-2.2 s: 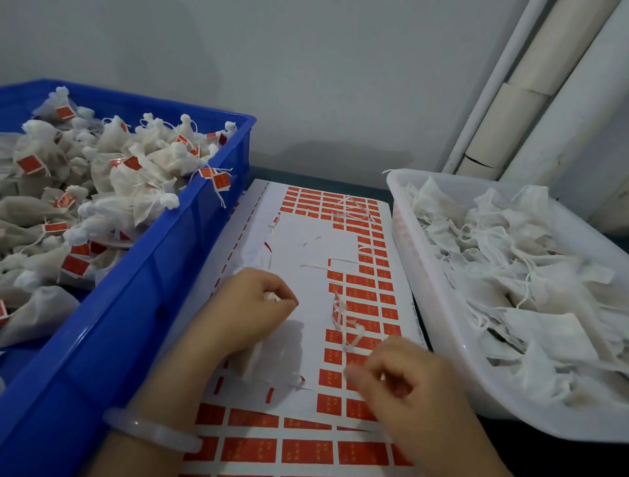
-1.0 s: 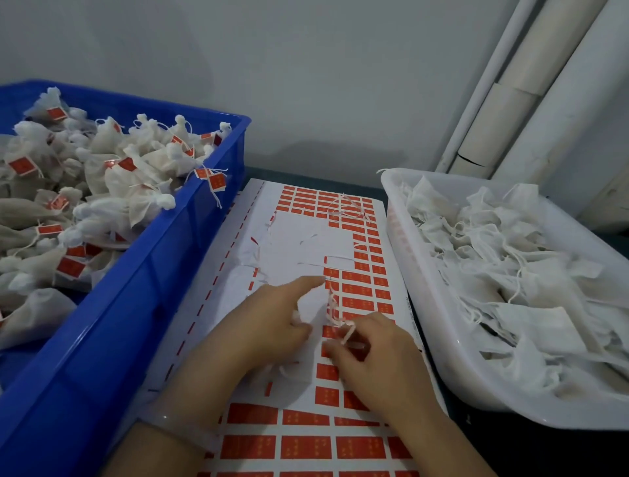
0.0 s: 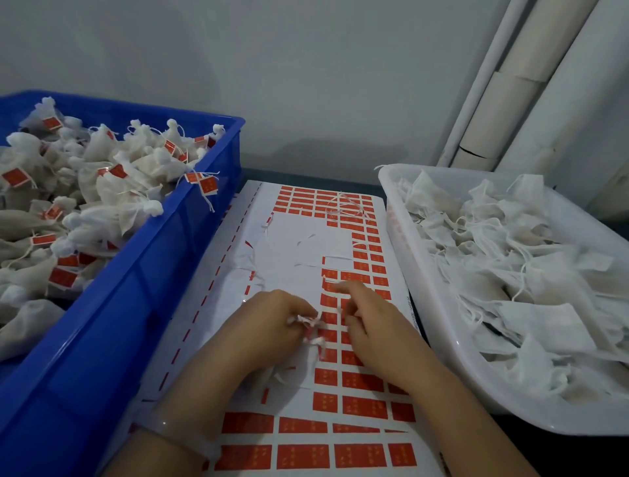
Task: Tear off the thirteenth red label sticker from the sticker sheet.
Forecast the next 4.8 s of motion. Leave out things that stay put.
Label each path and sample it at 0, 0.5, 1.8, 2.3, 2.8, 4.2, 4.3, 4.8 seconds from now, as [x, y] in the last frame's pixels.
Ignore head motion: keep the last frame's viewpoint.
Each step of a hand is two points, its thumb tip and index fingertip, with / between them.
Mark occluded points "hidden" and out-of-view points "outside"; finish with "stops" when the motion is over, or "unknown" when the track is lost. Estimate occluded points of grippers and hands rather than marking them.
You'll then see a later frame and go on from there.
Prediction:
white tea bag with string: [258, 380] hidden hidden hidden [267, 366] [283, 347] [284, 348] [294, 345]
red label sticker: [355, 277] [355, 277] [355, 277] [355, 277] hidden [361, 289] [363, 289] [351, 287]
tangled white sticker border strip: [312, 330] [305, 311] [352, 342] [372, 370] stops
left hand: [311, 316]/[321, 304] [302, 309]/[313, 274] [326, 303]/[321, 287] [326, 305]/[324, 286] [310, 298]/[316, 312] [283, 279]/[294, 275] [283, 279]/[295, 275] [330, 275]/[327, 290]
right hand: [332, 313]/[322, 284] [311, 311]/[307, 285] [367, 327]/[374, 331] [387, 401]/[402, 396] [299, 264]/[287, 231] [370, 270]/[359, 275] [373, 270]/[362, 274] [364, 268]/[355, 275]

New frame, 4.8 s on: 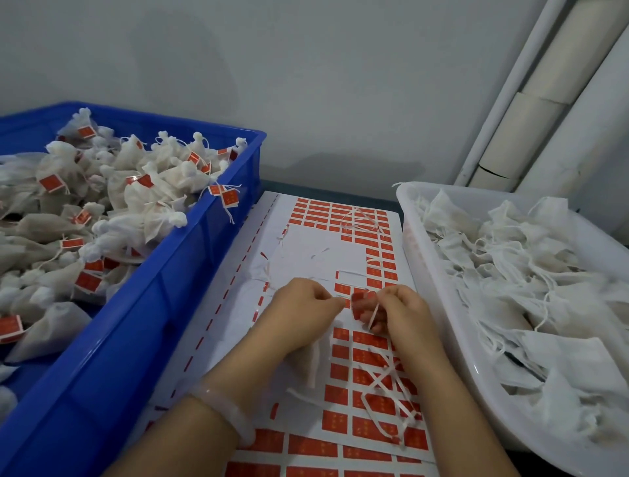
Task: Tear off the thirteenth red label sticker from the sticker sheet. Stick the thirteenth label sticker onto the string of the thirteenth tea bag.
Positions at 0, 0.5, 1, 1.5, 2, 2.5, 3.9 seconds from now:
white tea bag with string: [306, 362] [324, 346] [279, 340] [276, 352] [289, 347] [318, 363] [314, 376]
red label sticker: [366, 306] [360, 306] [331, 283] [360, 274] [339, 303] [370, 280] [325, 312]
left hand: [344, 292]/[341, 307] [355, 292]/[356, 300] [324, 279]/[323, 296] [296, 281]/[321, 268] [304, 275]/[313, 246] [318, 322]/[328, 309] [331, 340]/[351, 288]
right hand: [380, 286]/[369, 293] [385, 286]/[372, 293] [353, 282]/[350, 283] [358, 282]/[341, 281] [331, 300]/[309, 300] [369, 280]/[342, 266] [324, 305]/[324, 309]

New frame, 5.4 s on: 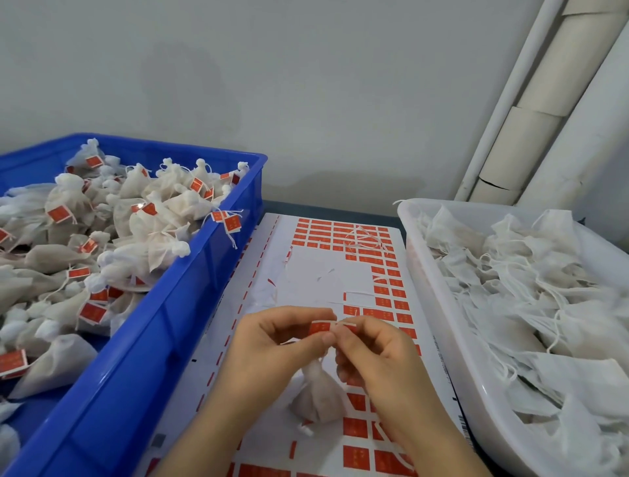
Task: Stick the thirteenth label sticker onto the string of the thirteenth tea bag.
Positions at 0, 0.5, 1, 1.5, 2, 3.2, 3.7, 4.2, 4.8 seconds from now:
red label sticker: [328, 328] [322, 332] [316, 338] [319, 335] [355, 314] [328, 337] [330, 340] [329, 341] [327, 334]
left hand: [334, 336]/[339, 317] [326, 338]/[318, 293] [319, 314]/[312, 293] [296, 291]/[310, 299] [330, 349]/[311, 337] [334, 358]/[345, 318] [336, 364]/[348, 320] [335, 363]/[348, 320] [338, 337]/[338, 322]
right hand: [332, 320]/[325, 327] [328, 327]/[318, 330] [328, 341]/[319, 335] [330, 335]/[321, 335] [359, 317]/[353, 318] [331, 330]/[329, 336] [332, 330]/[333, 336] [332, 330]/[333, 338] [328, 331]/[325, 338]

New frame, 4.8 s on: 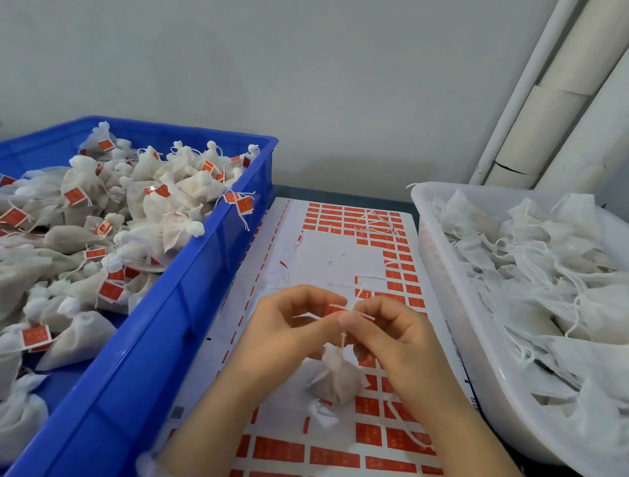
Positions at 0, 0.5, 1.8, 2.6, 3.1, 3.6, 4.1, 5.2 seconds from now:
white tea bag with string: [337, 379] [343, 378] [338, 393] [345, 405] [341, 388] [339, 372] [338, 379] [338, 370]
red label sticker: [341, 314] [344, 318] [341, 330] [345, 331] [341, 319] [344, 313] [342, 319] [342, 311]
left hand: [352, 317]/[352, 302] [336, 307]/[357, 319] [351, 339]/[359, 336] [366, 339]/[367, 339] [347, 324]/[349, 315] [339, 312]/[351, 296] [339, 311]/[343, 309] [336, 305]/[347, 309]
right hand: [342, 311]/[339, 318] [356, 316]/[334, 310] [351, 329]/[342, 326] [353, 341]/[344, 333] [355, 314]/[332, 315] [357, 310]/[342, 297] [345, 310]/[342, 317] [342, 307]/[341, 311]

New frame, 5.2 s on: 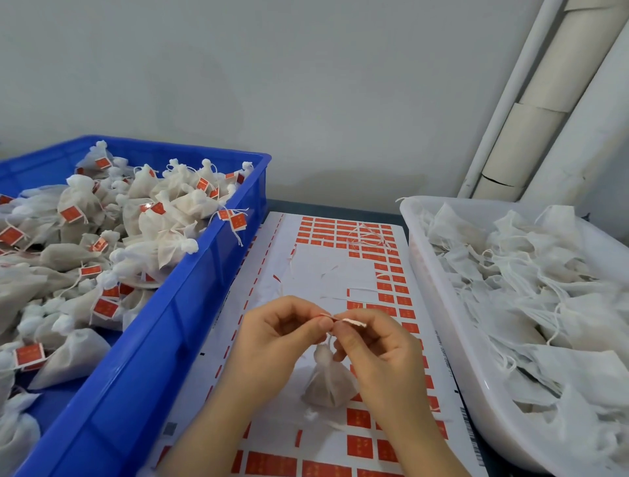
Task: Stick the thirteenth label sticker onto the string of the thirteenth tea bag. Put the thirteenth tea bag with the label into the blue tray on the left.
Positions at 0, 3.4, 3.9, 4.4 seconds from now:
white tea bag with string: [329, 382] [172, 245] stops
red label sticker: [333, 323] [212, 245] stops
left hand: [327, 317]/[336, 321] [335, 334]/[333, 321] unknown
right hand: [332, 319]/[331, 323] [326, 336]/[325, 331] unknown

